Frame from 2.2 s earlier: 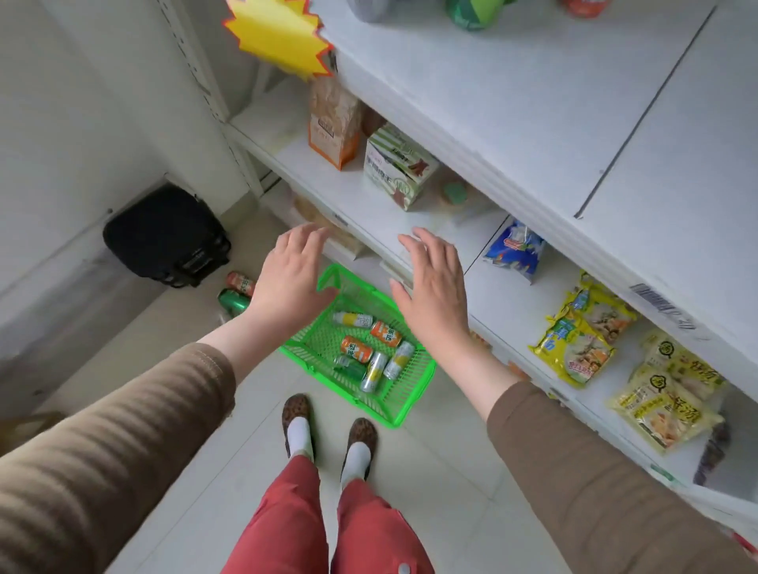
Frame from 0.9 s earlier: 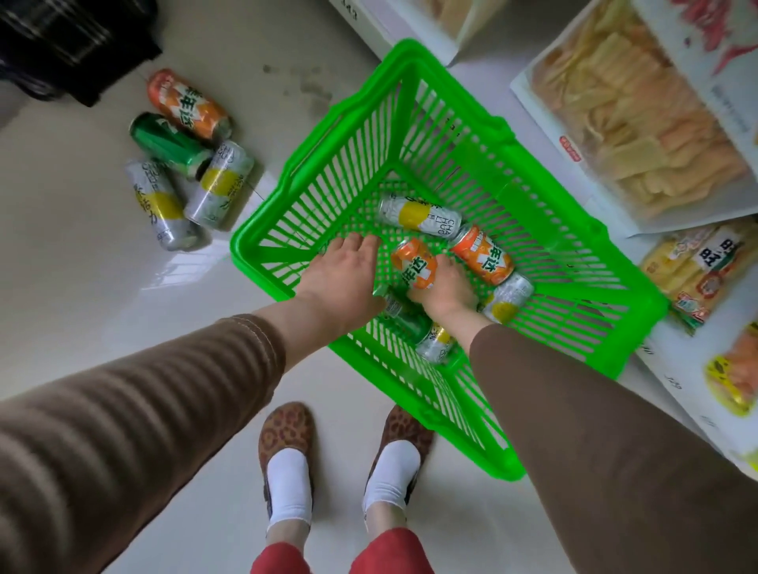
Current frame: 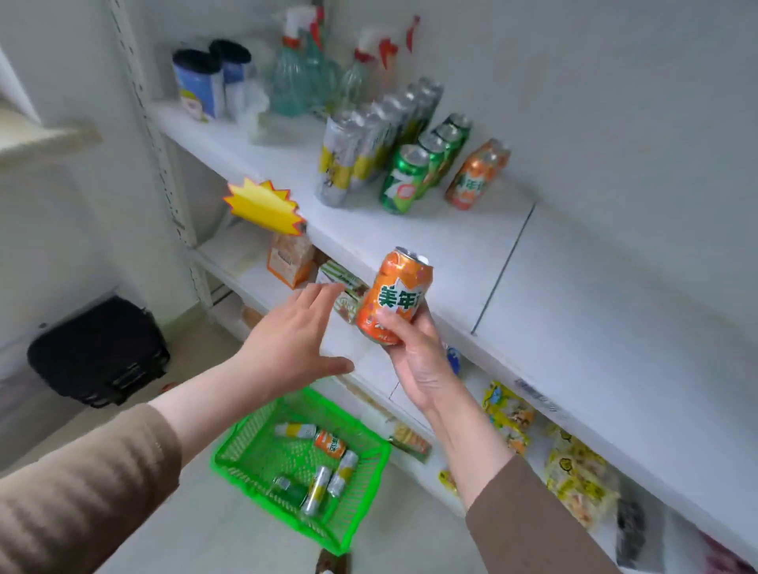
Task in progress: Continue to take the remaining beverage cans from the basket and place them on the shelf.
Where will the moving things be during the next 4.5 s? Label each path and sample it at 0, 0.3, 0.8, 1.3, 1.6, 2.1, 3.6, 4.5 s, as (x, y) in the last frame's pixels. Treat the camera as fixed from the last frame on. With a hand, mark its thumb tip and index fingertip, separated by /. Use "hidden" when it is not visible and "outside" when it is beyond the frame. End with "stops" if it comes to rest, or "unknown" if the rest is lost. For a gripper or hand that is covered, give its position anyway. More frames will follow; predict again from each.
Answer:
orange Mirinda can: (396, 296) (447, 237) (457, 192) stops
tall silver and yellow can: (296, 431) (296, 431) (296, 431) (296, 431) (296, 431) (296, 431) (289, 425) (336, 254)
left hand: (354, 365)/(343, 282) (404, 297)/(392, 230) (441, 260)/(424, 207) (439, 257)/(425, 206) (423, 267)/(411, 218) (327, 346)/(321, 289) (271, 456)/(268, 427) (275, 295)/(264, 236)
right hand: (373, 320)/(384, 293) (416, 250)/(446, 236) (429, 209)/(462, 194) (434, 205)/(468, 195) (439, 227)/(474, 211) (356, 333)/(371, 299) (289, 439)/(299, 421) (330, 258)/(342, 241)

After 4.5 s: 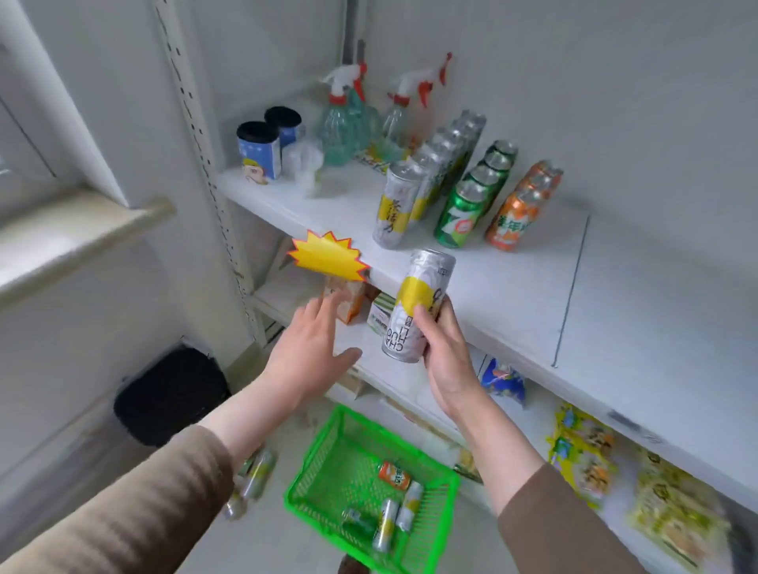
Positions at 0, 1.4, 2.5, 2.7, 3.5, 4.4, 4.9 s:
tall silver and yellow can: (417, 305) (580, 216) (577, 193) (580, 192) (589, 183) stops
left hand: (358, 349)/(341, 292) (560, 289)/(541, 246) (565, 275)/(546, 237) (563, 275)/(545, 237) (469, 323)/(457, 277) (363, 503)/(357, 469) (366, 521)/(359, 492)
right hand: (410, 309)/(415, 288) (559, 231)/(573, 230) (550, 217)/(571, 208) (554, 216)/(571, 208) (499, 302)/(514, 263) (393, 513)/(401, 497) (378, 534)/(392, 530)

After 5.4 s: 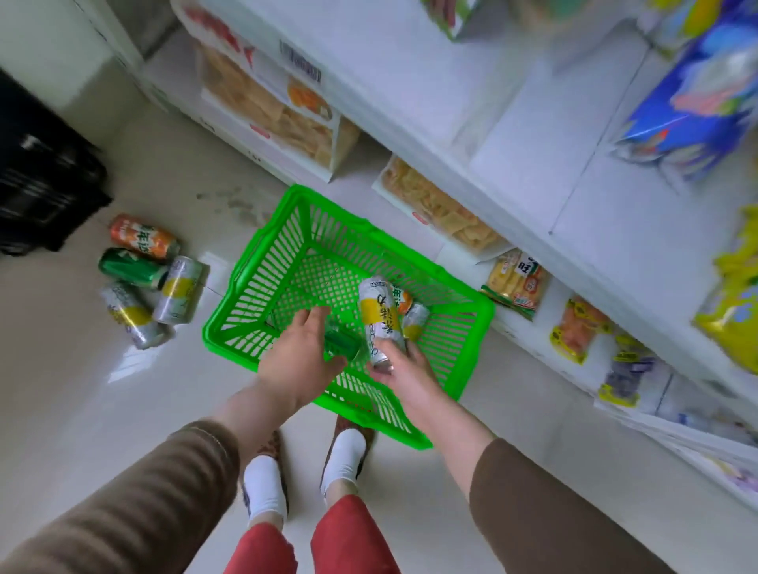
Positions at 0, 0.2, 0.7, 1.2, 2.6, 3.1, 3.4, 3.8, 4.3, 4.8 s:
tall silver and yellow can: (381, 320) (445, 245) hidden hidden hidden hidden hidden hidden hidden hidden
orange Mirinda can: (402, 298) (402, 298) (402, 298) (402, 298) (402, 298) (402, 298) (402, 298) (402, 298) (402, 298) (385, 292)
left hand: (348, 355)/(328, 305) (357, 346)/(320, 248) unknown
right hand: (373, 344)/(377, 342) (431, 307)/(444, 290) unknown

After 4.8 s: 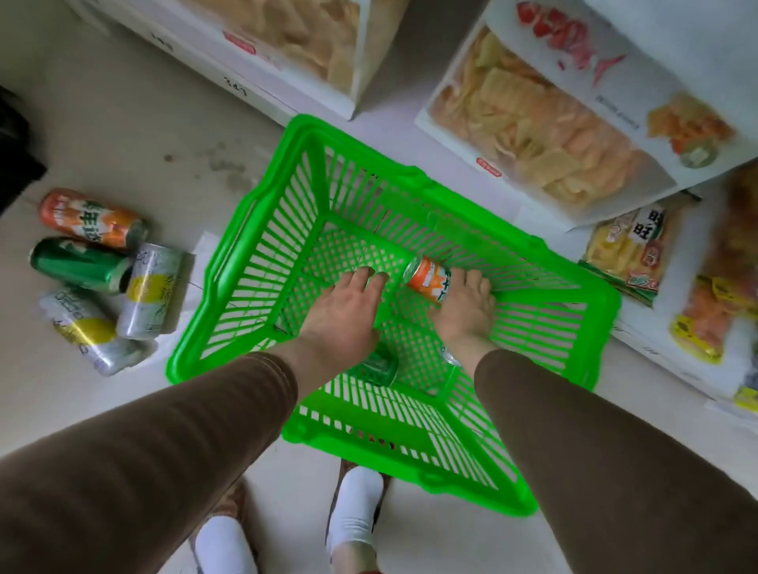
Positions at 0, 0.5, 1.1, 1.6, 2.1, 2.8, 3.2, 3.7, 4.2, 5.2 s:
orange Mirinda can: (431, 279) (396, 294) hidden hidden hidden hidden hidden hidden hidden hidden
green 7-Up can: (375, 366) (375, 366) (375, 366) (375, 366) (375, 366) (375, 366) (375, 366) (375, 366) (375, 366) (381, 341)
left hand: (375, 326)/(383, 266) (350, 353)/(341, 276) unknown
right hand: (430, 312)/(452, 283) (371, 323)/(413, 285) unknown

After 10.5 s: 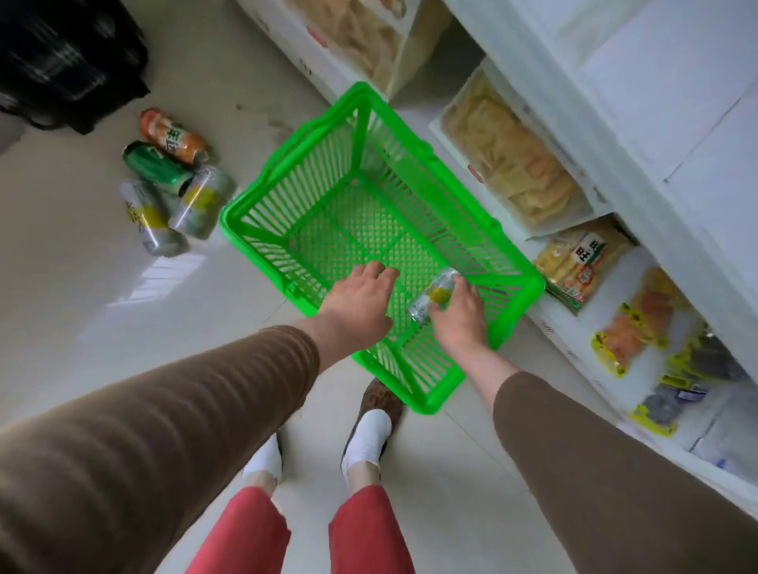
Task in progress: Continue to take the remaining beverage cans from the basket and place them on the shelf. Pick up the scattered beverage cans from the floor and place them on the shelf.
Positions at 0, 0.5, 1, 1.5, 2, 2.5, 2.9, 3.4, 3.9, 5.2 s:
tall silver and yellow can: (435, 296) (435, 287) (414, 238) hidden hidden hidden hidden hidden hidden hidden
left hand: (389, 318)/(392, 267) (385, 304)/(387, 266) (371, 284)/(366, 227) unknown
right hand: (433, 305)/(453, 282) (411, 290)/(462, 284) (406, 262)/(431, 242) unknown

